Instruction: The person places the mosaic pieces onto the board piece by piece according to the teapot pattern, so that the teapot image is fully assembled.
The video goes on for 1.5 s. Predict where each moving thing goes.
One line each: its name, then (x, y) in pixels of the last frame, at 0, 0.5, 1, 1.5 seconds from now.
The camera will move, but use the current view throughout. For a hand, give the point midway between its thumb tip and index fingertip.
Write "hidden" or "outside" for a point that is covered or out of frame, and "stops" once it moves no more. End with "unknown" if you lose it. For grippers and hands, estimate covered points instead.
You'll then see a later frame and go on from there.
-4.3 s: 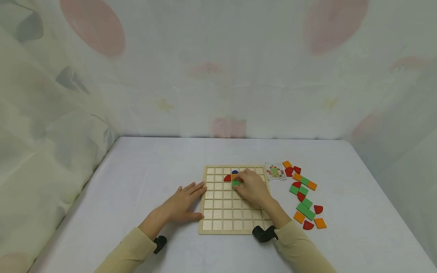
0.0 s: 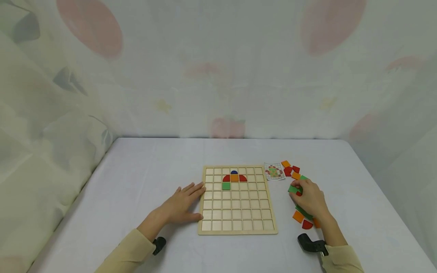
green square tile: (293, 190) (293, 190) (284, 184) (264, 182)
right hand: (288, 191) (288, 191) (278, 186) (258, 184)

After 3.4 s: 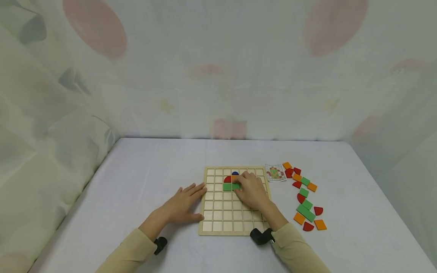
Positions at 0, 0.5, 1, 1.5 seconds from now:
right hand: (229, 188) (231, 186) (242, 186) (267, 186)

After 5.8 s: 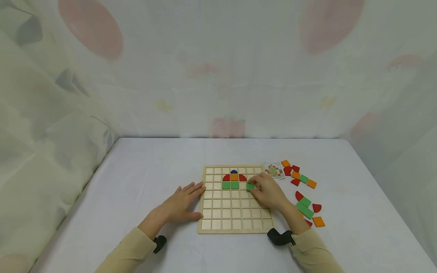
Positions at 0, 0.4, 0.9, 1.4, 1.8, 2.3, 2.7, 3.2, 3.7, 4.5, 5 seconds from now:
orange square tile: hidden (298, 215) (298, 215) (298, 215) (298, 215) (298, 215) (298, 215) (298, 215) (297, 217) (293, 211) (274, 202)
right hand: (245, 188) (240, 187) (238, 186) (239, 186) (247, 186) (268, 192) (285, 203) (293, 218) (293, 220) (289, 214) (269, 205)

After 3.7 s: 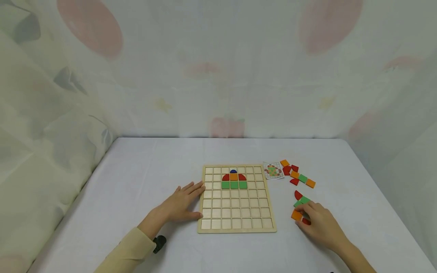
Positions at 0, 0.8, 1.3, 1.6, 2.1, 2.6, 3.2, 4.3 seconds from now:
orange square tile: (296, 216) (293, 211) (274, 201) (263, 196) (242, 193) (229, 194) stops
right hand: (293, 219) (289, 214) (269, 204) (257, 199) (237, 195) (224, 195) (220, 195) (242, 192)

